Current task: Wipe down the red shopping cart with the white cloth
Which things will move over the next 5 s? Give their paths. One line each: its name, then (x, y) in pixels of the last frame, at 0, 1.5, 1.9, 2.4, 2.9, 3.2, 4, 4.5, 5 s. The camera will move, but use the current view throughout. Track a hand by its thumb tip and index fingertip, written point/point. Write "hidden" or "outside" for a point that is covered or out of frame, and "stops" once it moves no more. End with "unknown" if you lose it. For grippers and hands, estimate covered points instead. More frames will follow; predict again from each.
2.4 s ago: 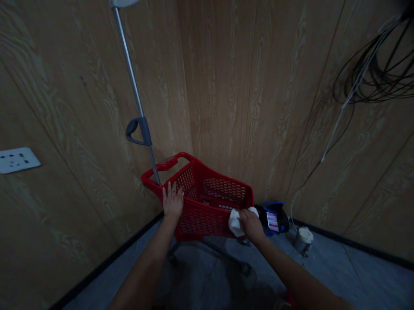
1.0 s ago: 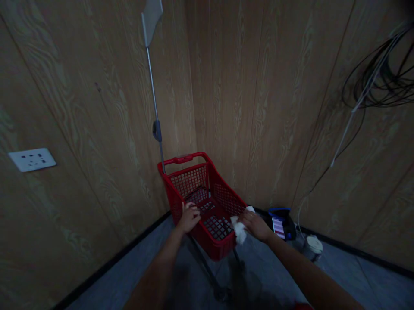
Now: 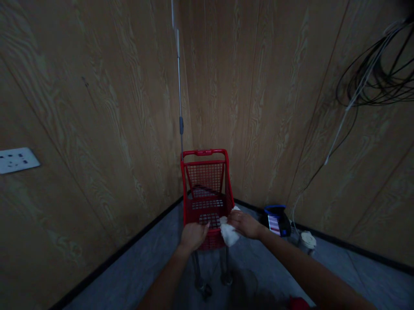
red shopping cart: (207, 200) (209, 206) (214, 203) (218, 198) stops
white cloth: (229, 231) (229, 200) (215, 245) (240, 232) (233, 229) (237, 227) (237, 228) (232, 230) (229, 228)
left hand: (209, 224)/(202, 234) (183, 225)/(179, 234) (193, 224)/(188, 232) (224, 225)/(216, 230) (217, 228)/(212, 228) (219, 226)/(210, 225) (217, 221)/(212, 225) (210, 219)/(207, 226) (212, 219)/(210, 226)
right hand: (232, 231)/(226, 224) (230, 197)/(226, 196) (216, 243)/(209, 236) (242, 231)/(237, 223) (219, 232)/(216, 225) (238, 227)/(234, 219) (236, 225)/(231, 220) (233, 228)/(229, 222) (220, 229)/(217, 224)

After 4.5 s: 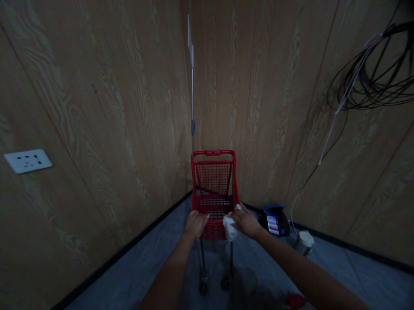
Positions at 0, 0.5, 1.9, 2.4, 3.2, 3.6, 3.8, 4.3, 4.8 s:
red shopping cart: (214, 195) (217, 194) (213, 201) (219, 198) (213, 197) (207, 196) (207, 198) (203, 200) (189, 201)
white cloth: (231, 226) (228, 224) (232, 200) (219, 205) (257, 191) (234, 200) (236, 203) (231, 182) (213, 189)
left hand: (210, 215)/(207, 223) (212, 216)/(210, 223) (194, 212)/(189, 221) (216, 204)/(211, 198) (211, 199)/(201, 192) (228, 192)/(231, 191) (219, 194)/(219, 200) (189, 187)/(190, 196) (211, 186)/(202, 177)
right hand: (231, 224)/(228, 218) (219, 225)/(216, 220) (234, 192)/(230, 190) (220, 200)/(216, 195) (263, 185)/(255, 181) (241, 197)/(233, 191) (241, 195)/(232, 192) (239, 178)/(231, 174) (222, 185)/(213, 181)

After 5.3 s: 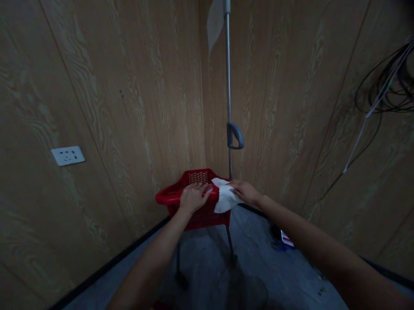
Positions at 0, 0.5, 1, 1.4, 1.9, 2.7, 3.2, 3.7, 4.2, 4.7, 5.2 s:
red shopping cart: (198, 201) (200, 200) (205, 200) (211, 200) (218, 202) (210, 206) (207, 206) (208, 207) (214, 205) (206, 204) (200, 199)
white cloth: (224, 195) (223, 197) (231, 190) (215, 202) (225, 204) (209, 221) (247, 223) (239, 222) (230, 219) (252, 235) (224, 245)
left hand: (212, 192)/(208, 186) (204, 186)/(203, 183) (214, 196)/(210, 189) (206, 198)/(205, 198) (192, 196)/(190, 200) (200, 206)/(193, 202) (203, 203)/(197, 203) (204, 205)/(198, 204) (208, 203)/(203, 201) (197, 200)/(191, 201) (214, 213)/(212, 219)
right hand: (231, 191)/(225, 189) (229, 195)/(221, 190) (239, 188)/(232, 181) (217, 196)/(210, 192) (228, 198)/(221, 194) (215, 211)/(208, 206) (241, 213)/(236, 208) (240, 214)/(236, 209) (222, 210)/(220, 203) (253, 226)/(246, 220) (227, 232)/(221, 226)

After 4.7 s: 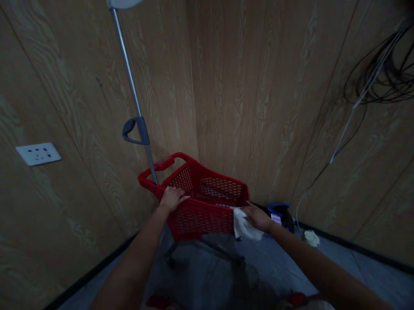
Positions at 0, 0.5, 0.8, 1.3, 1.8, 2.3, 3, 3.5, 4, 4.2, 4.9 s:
red shopping cart: (199, 198) (192, 194) (192, 196) (190, 196) (196, 193) (213, 188) (224, 189) (220, 190) (216, 189) stops
white cloth: (245, 225) (217, 237) (227, 232) (216, 235) (206, 236) (224, 234) (237, 232) (229, 237) (239, 223) (231, 226) (220, 234)
left hand: (189, 195)/(183, 196) (207, 207)/(205, 212) (200, 211)/(199, 217) (197, 214)/(198, 218) (192, 208)/(191, 210) (212, 211)/(207, 217) (212, 209)/(208, 214) (209, 210)/(206, 215) (214, 219)/(212, 213) (212, 219)/(208, 217) (212, 220)/(208, 219)
right hand: (245, 216)/(239, 211) (220, 224)/(215, 219) (226, 216)/(220, 215) (219, 223)/(219, 218) (214, 223)/(211, 218) (222, 215)/(222, 208) (235, 221)/(235, 219) (228, 221)/(226, 220) (220, 221)/(219, 221) (221, 222)/(219, 214) (220, 221)/(215, 217)

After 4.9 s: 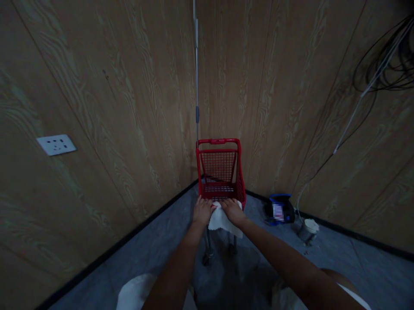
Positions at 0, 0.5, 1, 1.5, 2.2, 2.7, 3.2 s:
red shopping cart: (220, 179) (220, 179) (220, 177) (220, 176) (212, 178) (211, 182) (214, 183)
white cloth: (223, 219) (231, 214) (238, 214) (227, 213) (217, 212) (227, 199) (231, 191)
left hand: (216, 206)/(212, 206) (220, 204)/(214, 204) (217, 204)/(212, 203) (211, 200)/(208, 202) (206, 195)/(207, 197) (207, 202)/(203, 210) (187, 193)/(185, 201)
right hand: (223, 208)/(219, 203) (231, 206)/(229, 203) (237, 202)/(233, 201) (226, 202)/(221, 200) (214, 201)/(211, 200) (226, 189)/(220, 190) (231, 178)/(228, 179)

